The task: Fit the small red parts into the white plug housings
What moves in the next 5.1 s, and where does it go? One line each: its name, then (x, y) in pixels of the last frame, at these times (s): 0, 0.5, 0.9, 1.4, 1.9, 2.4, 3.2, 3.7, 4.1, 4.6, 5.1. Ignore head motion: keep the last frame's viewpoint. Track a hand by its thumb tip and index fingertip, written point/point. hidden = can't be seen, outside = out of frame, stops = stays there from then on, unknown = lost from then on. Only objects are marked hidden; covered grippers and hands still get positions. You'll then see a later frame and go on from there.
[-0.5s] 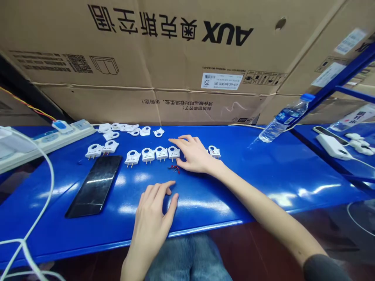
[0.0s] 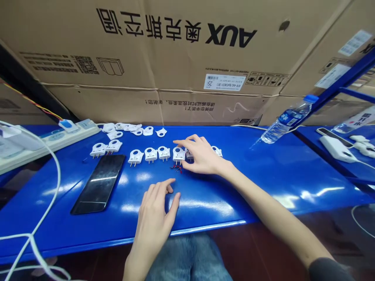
white plug housing: (179, 155) (177, 182) (177, 184) (177, 183) (178, 182) (179, 183) (179, 182) (179, 182) (178, 181) (179, 156) (178, 153)
small red part with wire leads: hidden hidden hidden hidden (177, 176) (177, 179) (177, 182) (177, 181) (175, 180) (177, 156) (176, 153)
left hand: (176, 192)/(175, 182) (173, 192)/(175, 188) (171, 192)/(176, 189) (174, 192)/(175, 189) (174, 189)/(168, 183) (173, 190)/(169, 179) (174, 190)/(173, 183) (175, 190)/(173, 184) (174, 190)/(171, 180) stops
right hand: (182, 161)/(173, 143) (182, 191)/(168, 165) (189, 175)/(174, 166) (181, 171)/(180, 171) (179, 174)/(176, 176) (179, 180)/(174, 181) (180, 194)/(173, 172) (181, 198)/(170, 172) (181, 195)/(170, 171) (179, 169)/(175, 146) (178, 163)/(175, 145)

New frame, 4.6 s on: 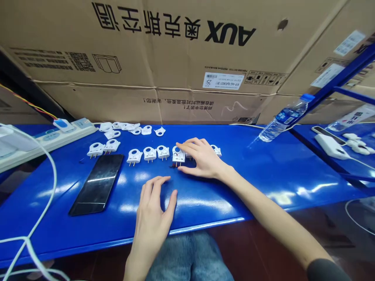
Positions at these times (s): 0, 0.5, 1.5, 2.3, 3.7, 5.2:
white plug housing: (163, 152) (163, 152) (162, 152) (172, 181) (177, 180) (177, 181)
small red part with wire leads: hidden hidden hidden hidden (176, 159) (174, 178)
left hand: (173, 189)/(170, 177) (173, 189)/(171, 177) (172, 189)/(170, 177) (166, 191)/(169, 184) (172, 189)/(173, 186) (172, 188)/(169, 181)
right hand: (179, 168)/(174, 145) (177, 162)/(174, 144) (162, 160)/(156, 143) (171, 184)/(166, 163) (179, 159)/(175, 160) (177, 180)/(174, 181)

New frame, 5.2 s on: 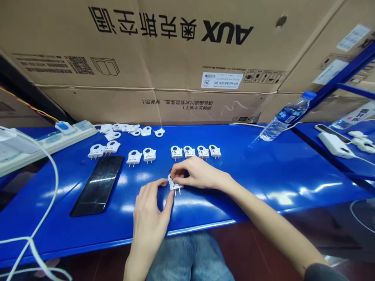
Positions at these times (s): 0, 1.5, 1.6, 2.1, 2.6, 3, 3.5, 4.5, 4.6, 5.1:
white plug housing: (175, 182) (176, 182) (176, 182) (175, 182) (166, 160) (164, 155) stops
white plug housing: (149, 155) (149, 155) (149, 155) (149, 155) (149, 155) (149, 155) (148, 155) (175, 178) stops
small red part with wire leads: (173, 180) (173, 181) (173, 181) (173, 182) (163, 160) hidden hidden hidden hidden hidden
left hand: (171, 189)/(167, 183) (171, 190)/(169, 185) (171, 190)/(169, 185) (170, 190)/(168, 183) (165, 189)/(161, 179) (165, 190)/(162, 180) (166, 190)/(162, 179) (170, 192)/(172, 183) stops
right hand: (176, 181)/(173, 182) (176, 199)/(167, 176) (176, 199)/(167, 175) (175, 194)/(165, 173) (166, 167)/(157, 150) (164, 160)/(157, 145) (148, 163)/(139, 145) (177, 171)/(169, 159) (181, 164)/(176, 160) (179, 168)/(176, 169)

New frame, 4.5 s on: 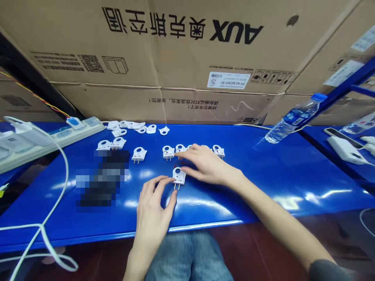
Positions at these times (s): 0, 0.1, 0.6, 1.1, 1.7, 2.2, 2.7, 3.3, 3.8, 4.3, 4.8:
white plug housing: (179, 176) (179, 176) (180, 177) (180, 178) (180, 180) (181, 178) (183, 180) (154, 171) (154, 154) stops
white plug housing: (139, 154) (139, 154) (139, 154) (139, 154) (139, 154) (139, 154) (139, 154) (139, 154) (139, 154) (139, 154) (143, 175)
small red part with wire leads: hidden hidden (179, 165) (178, 175) (178, 176) (178, 175) (178, 174) (151, 171) hidden hidden hidden
left hand: (173, 189)/(175, 181) (173, 189)/(175, 181) (177, 191)/(177, 182) (177, 189)/(174, 180) (178, 189)/(177, 182) (177, 190)/(177, 182) (178, 190)/(180, 181) (151, 178)/(149, 176) (151, 157)/(149, 156) (138, 161)/(135, 155) (143, 184)/(143, 179)
right hand: (180, 169)/(173, 157) (185, 162)/(179, 158) (182, 166)/(179, 168) (179, 175)/(176, 178) (180, 175)/(176, 176) (180, 174)/(182, 176) (180, 171)/(178, 172) (182, 166)/(176, 161) (178, 171)/(177, 171) (179, 170)/(177, 170) (180, 167)/(175, 165)

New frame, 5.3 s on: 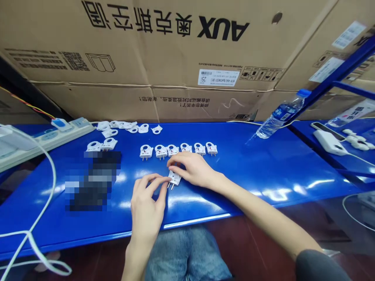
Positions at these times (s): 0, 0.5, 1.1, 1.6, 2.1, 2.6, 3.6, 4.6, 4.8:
white plug housing: (174, 177) (174, 177) (173, 178) (174, 177) (156, 178) (130, 158) (131, 154) stops
small red part with wire leads: (169, 167) (170, 171) (170, 175) (171, 175) (154, 178) hidden hidden hidden hidden
left hand: (167, 181)/(171, 179) (170, 185)/(172, 182) (170, 186)/(172, 182) (169, 186)/(172, 181) (160, 189)/(160, 180) (138, 169)/(134, 157) (172, 186)/(164, 168) stops
right hand: (170, 167)/(168, 168) (174, 170)/(169, 171) (173, 174)/(168, 176) (176, 170)/(167, 172) (178, 164)/(170, 164) (173, 175)/(169, 174) (182, 190)/(183, 170) unknown

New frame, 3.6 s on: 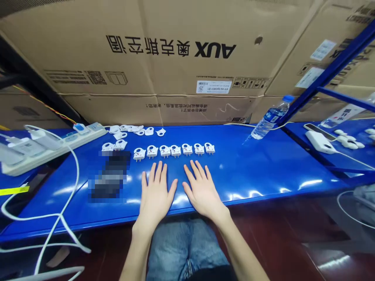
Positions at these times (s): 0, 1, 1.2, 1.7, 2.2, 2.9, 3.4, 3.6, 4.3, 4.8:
small red part with wire leads: hidden hidden hidden (208, 149) (208, 149) (208, 149) (208, 147) (206, 146) (188, 157) (188, 157)
small red part with wire leads: hidden hidden hidden hidden hidden (198, 149) (198, 149) (198, 149) (195, 148) (190, 152)
left hand: (174, 180)/(167, 165) (175, 181)/(166, 166) (175, 181)/(167, 165) (154, 173)/(152, 159) (133, 176)/(141, 160) (174, 184)/(172, 168) stops

